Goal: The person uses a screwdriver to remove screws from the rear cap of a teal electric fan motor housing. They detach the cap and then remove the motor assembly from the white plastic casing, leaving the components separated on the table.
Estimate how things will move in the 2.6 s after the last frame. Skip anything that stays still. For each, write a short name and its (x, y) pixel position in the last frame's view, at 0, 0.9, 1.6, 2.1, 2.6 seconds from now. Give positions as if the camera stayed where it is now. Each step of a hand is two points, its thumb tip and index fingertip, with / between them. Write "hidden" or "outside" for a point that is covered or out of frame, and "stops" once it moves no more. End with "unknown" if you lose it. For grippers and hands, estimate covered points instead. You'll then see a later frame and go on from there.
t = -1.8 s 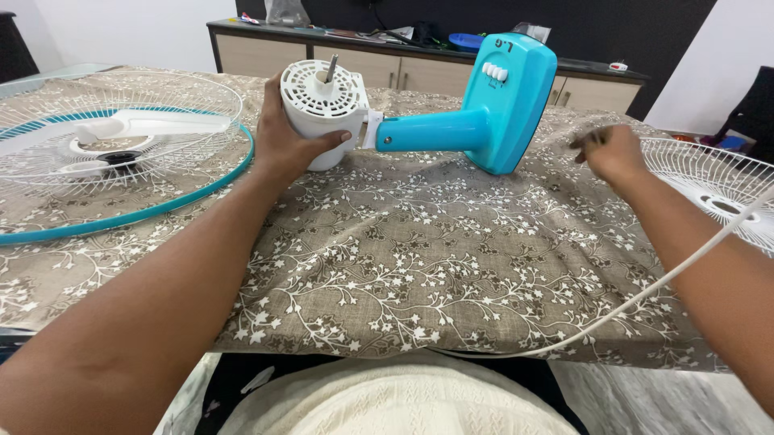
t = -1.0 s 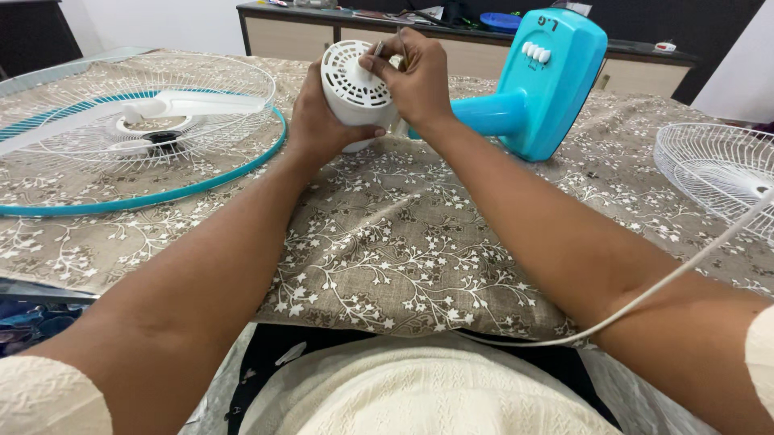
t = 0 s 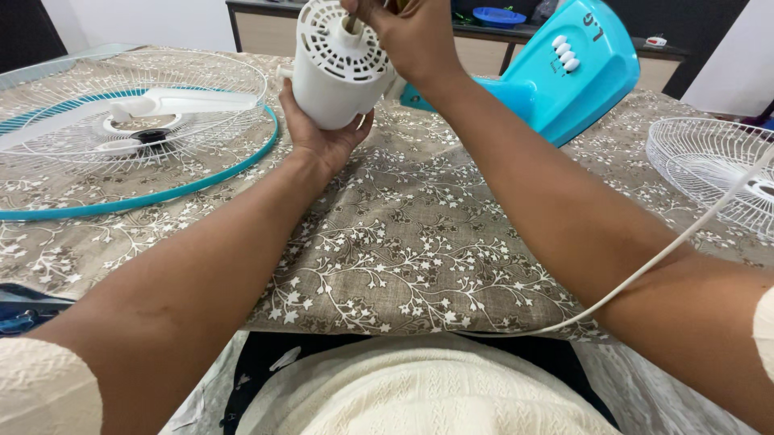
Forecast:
left hand: (280, 80)/(336, 76) (270, 76)/(330, 68) (263, 54)/(329, 51) (255, 64)/(319, 61) (269, 53)/(327, 51)
right hand: (346, 1)/(355, 3) (345, 7)/(354, 14) outside outside/(368, 7) outside/(382, 9)

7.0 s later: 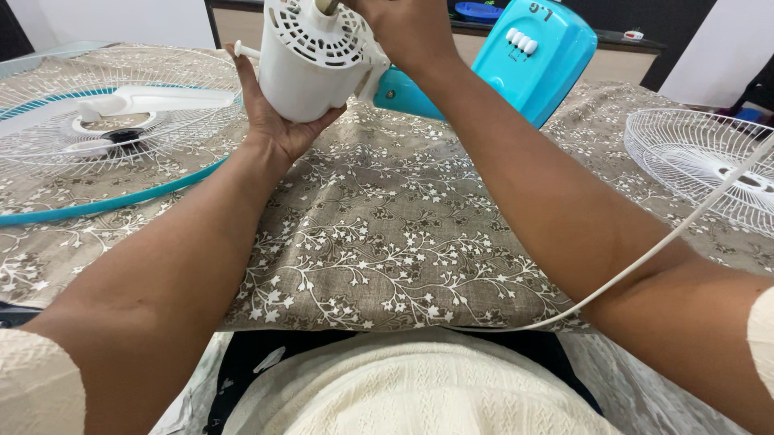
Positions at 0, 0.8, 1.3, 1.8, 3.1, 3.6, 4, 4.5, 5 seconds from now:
teal table fan with white motor housing: (453, 97) (469, 90) (455, 89) (456, 91) (427, 114) (419, 117) (422, 120) (428, 117) (432, 118)
yellow-handled screwdriver: hidden hidden hidden hidden (319, 16) (324, 24) (336, 22) (338, 18) (337, 15)
left hand: (228, 58)/(301, 58) (228, 61)/(299, 57) (211, 45)/(222, 34) (350, 101)/(289, 15) (352, 117)/(295, 30) (355, 117)/(301, 30) stops
right hand: outside outside outside/(355, 13) unknown

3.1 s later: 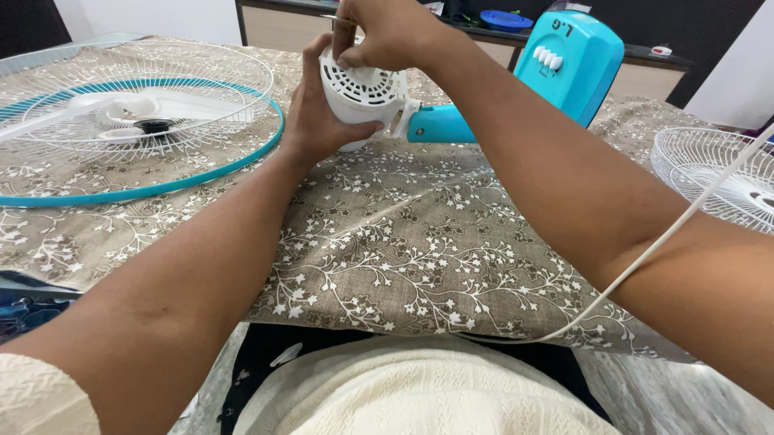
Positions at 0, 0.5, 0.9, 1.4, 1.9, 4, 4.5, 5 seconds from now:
teal table fan with white motor housing: (453, 124) (447, 128) (449, 130) (455, 128) (460, 129) (378, 72) (383, 68) (386, 67)
yellow-handled screwdriver: (353, 24) (359, 31) (371, 30) (372, 27) (372, 24) hidden hidden hidden
left hand: (379, 124)/(330, 36) (382, 124)/(336, 37) (383, 125)/(339, 37) (383, 125)/(340, 36) (385, 126)/(342, 36) outside outside outside
right hand: (349, 66)/(344, 53) (351, 69)/(354, 59) (357, 67)/(355, 57) (362, 71)/(361, 58) (363, 70)/(366, 56) unknown

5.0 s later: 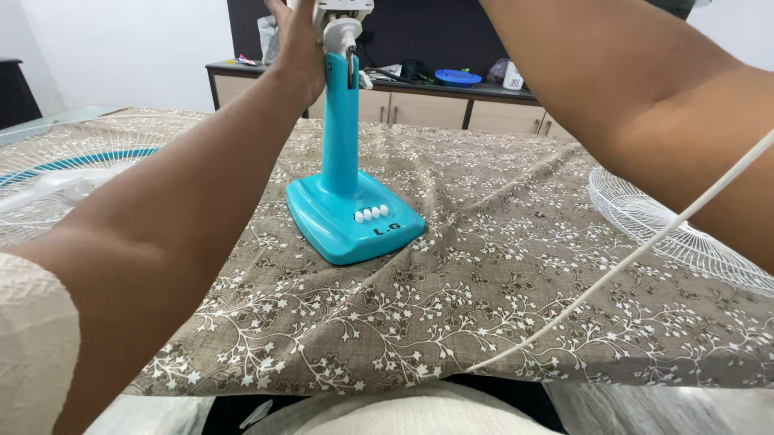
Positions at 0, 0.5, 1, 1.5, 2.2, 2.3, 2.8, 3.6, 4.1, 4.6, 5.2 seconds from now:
yellow-handled screwdriver: hidden hidden hidden (389, 16) (388, 20) (386, 20) (390, 8) (396, 2) outside outside outside
left hand: outside outside/(340, 6) outside/(346, 10) outside (364, 42)/outside (368, 45)/outside (373, 36)/outside (374, 42)/outside (380, 50)/outside (377, 40)/outside outside
right hand: (342, 4)/(347, 23) (344, 1)/(347, 22) outside/(347, 18) outside outside outside outside outside outside outside outside

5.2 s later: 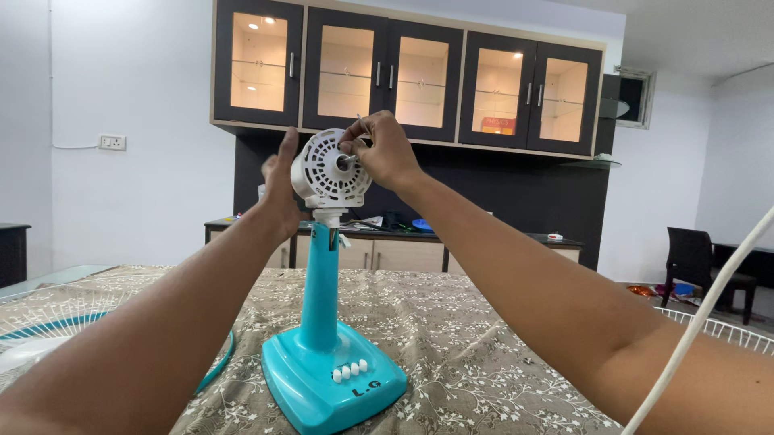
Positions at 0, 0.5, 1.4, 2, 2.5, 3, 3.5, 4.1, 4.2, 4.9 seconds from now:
yellow-handled screwdriver: (365, 128) (368, 146) (375, 184) (378, 182) (372, 157) (366, 135) (361, 114) stops
left hand: (294, 135)/(287, 154) (314, 139)/(342, 155) (297, 144)/(335, 161) (293, 147)/(336, 168) stops

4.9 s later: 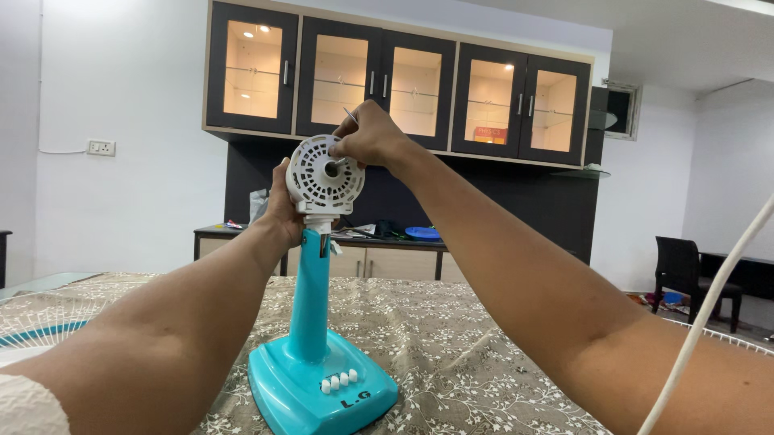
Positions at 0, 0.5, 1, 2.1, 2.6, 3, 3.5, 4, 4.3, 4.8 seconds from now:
yellow-handled screwdriver: (356, 122) (384, 157) (377, 160) (363, 134) (356, 135) (357, 135) (349, 138) (322, 136) (325, 127) (331, 123)
left hand: (283, 157)/(326, 174) (282, 159)/(326, 173) (280, 161)/(324, 176) (283, 161)/(323, 177) (283, 161)/(323, 174) (277, 161)/(322, 175) (269, 173)/(315, 180) (276, 153)/(320, 168) (283, 152)/(326, 168) (270, 158)/(269, 168)
right hand: (330, 154)/(337, 144) (357, 134)/(358, 122) (359, 156)/(353, 134) (360, 143)/(353, 136) (349, 145)/(359, 135) (352, 148)/(365, 134) (342, 141)/(359, 139) (320, 168)/(331, 160) (330, 155)/(338, 144) (336, 150)/(344, 145)

